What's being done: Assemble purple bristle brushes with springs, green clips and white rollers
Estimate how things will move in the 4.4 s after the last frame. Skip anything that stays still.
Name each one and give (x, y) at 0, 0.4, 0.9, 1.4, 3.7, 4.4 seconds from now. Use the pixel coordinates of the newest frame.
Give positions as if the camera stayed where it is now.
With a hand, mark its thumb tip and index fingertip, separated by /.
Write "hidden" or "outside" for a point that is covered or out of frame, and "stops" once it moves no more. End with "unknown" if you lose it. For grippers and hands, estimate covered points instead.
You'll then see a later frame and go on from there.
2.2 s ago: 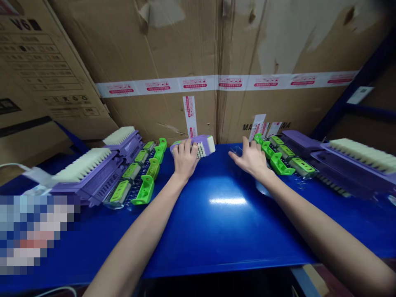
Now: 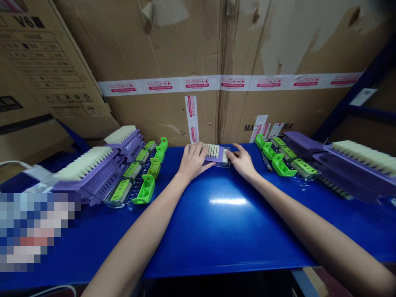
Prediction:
purple bristle brush with green clip: (209, 154) (208, 155) (204, 153) (206, 152) (201, 152) (197, 132)
clear plastic cover: (223, 159) (222, 160) (216, 153) hidden hidden hidden
purple bristle brush body: (303, 144) (303, 144) (303, 144) (303, 144) hidden (231, 153)
left hand: (213, 162)/(207, 147) (213, 161)/(206, 147) (209, 156)/(199, 147) (217, 165)/(216, 153) (210, 158)/(201, 149) (199, 143)/(180, 135)

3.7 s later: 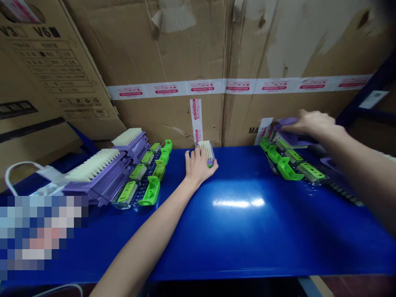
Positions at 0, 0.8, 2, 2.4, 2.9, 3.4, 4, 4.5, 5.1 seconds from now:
purple bristle brush with green clip: (206, 154) (204, 136) (309, 131) (308, 136) (306, 142) (304, 148) (310, 150) stops
purple bristle brush body: hidden (236, 156) (236, 156) (236, 156) (236, 156) (236, 156) (224, 155) (221, 152) (220, 151)
left hand: (214, 160)/(206, 151) (204, 146)/(185, 138) (210, 155)/(204, 147) (210, 156)/(205, 148) (209, 156)/(205, 148) (209, 156)/(205, 148) (211, 156)/(208, 160) (212, 157)/(210, 157) (221, 160)/(216, 150)

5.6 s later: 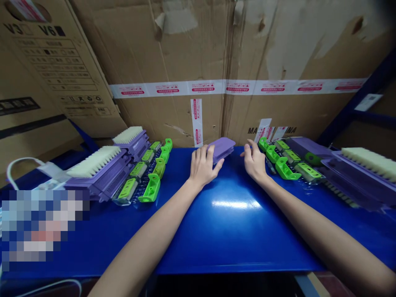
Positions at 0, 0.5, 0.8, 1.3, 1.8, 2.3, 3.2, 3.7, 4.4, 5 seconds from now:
left hand: (222, 160)/(213, 146) (225, 165)/(217, 150) (227, 165)/(215, 153) (215, 157)/(212, 150) (215, 154)/(210, 146) unknown
right hand: (245, 144)/(246, 140) (236, 151)/(235, 144) (233, 153)/(232, 144) (236, 153)/(231, 143) (230, 157)/(228, 141) (223, 162)/(222, 142) (221, 165)/(220, 147) (222, 165)/(218, 152) (225, 165)/(220, 161) (269, 169)/(266, 165)

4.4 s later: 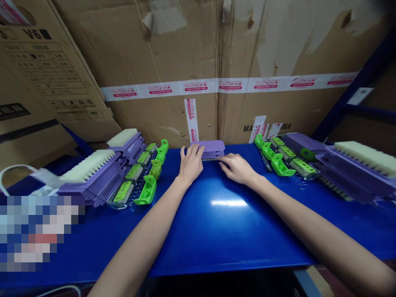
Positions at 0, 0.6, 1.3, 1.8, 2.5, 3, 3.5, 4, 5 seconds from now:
green plastic clip: (282, 167) (281, 164) (279, 161) (274, 160) (231, 170) (228, 163) (230, 158) (225, 158) (225, 159)
left hand: (200, 158)/(204, 147) (203, 159)/(204, 147) (206, 158)/(204, 147) (206, 158)/(204, 147) (205, 158)/(204, 146) (205, 158)/(206, 146) (208, 159)/(205, 148) (212, 161)/(209, 150) (212, 162)/(211, 153)
right hand: (221, 163)/(216, 160) (265, 166)/(263, 162) (283, 174)/(274, 168) (285, 167)/(274, 158) (237, 164)/(227, 158) (221, 168)/(228, 155) (227, 162)/(225, 142) (225, 163)/(219, 140) (219, 164)/(221, 139)

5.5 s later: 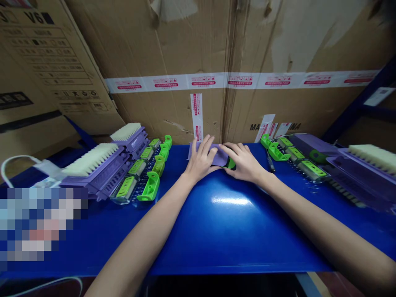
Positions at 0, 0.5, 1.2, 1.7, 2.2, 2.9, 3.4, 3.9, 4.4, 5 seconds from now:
purple bristle brush body: (209, 154) (207, 155) (208, 155) (209, 155) (208, 156) (216, 153) (214, 151) (211, 149) (222, 153) (208, 150)
green plastic clip: (230, 162) (229, 157) (227, 155) (227, 156) (225, 153) (229, 159) (224, 157) (225, 151) hidden hidden
left hand: (221, 165)/(218, 150) (219, 164)/(217, 145) (218, 164)/(219, 146) (219, 164)/(221, 146) (220, 164)/(220, 147) (223, 161)/(214, 146) (221, 159)/(211, 147) (220, 156)/(212, 143) (230, 170)/(233, 154) (219, 157)/(207, 149)
right hand: (224, 167)/(218, 144) (222, 168)/(225, 141) (223, 162)/(229, 141) (224, 160)/(230, 140) (223, 162)/(227, 141) (232, 148)/(234, 142) (232, 153)/(232, 141) (232, 157)/(228, 142) (245, 144)/(242, 136) (234, 153)/(231, 143)

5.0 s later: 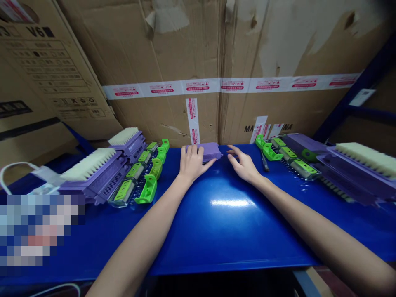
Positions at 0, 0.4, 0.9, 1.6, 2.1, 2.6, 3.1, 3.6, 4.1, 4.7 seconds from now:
purple bristle brush body: (204, 153) (204, 152) (204, 150) (204, 150) (203, 147) (204, 144) stops
green plastic clip: hidden hidden hidden hidden (185, 150) (189, 150) (193, 149) stops
green and grey roller block: (304, 169) (304, 169) (301, 167) (298, 164) (278, 155) (216, 164) (220, 164) (215, 161) (210, 156) (210, 156)
clear plastic cover: hidden hidden (299, 180) (299, 180) (299, 180) (299, 180) (295, 175) (291, 172) (243, 150) (228, 152)
left hand: (215, 159)/(204, 151) (212, 158)/(203, 152) (210, 157)/(203, 148) (207, 156)/(203, 146) (205, 155)/(204, 148) (205, 155)/(204, 143) (225, 170)/(226, 161) (215, 162)/(218, 160) (209, 159)/(215, 153) (213, 157)/(214, 156)
right hand: (229, 155)/(226, 145) (245, 144)/(242, 142) (286, 155)/(290, 155) (297, 163)/(301, 164) (275, 158)/(279, 155) (221, 167)/(218, 164) (257, 155)/(257, 154) (293, 169)/(293, 162) (242, 154)/(242, 140) (230, 157)/(233, 147)

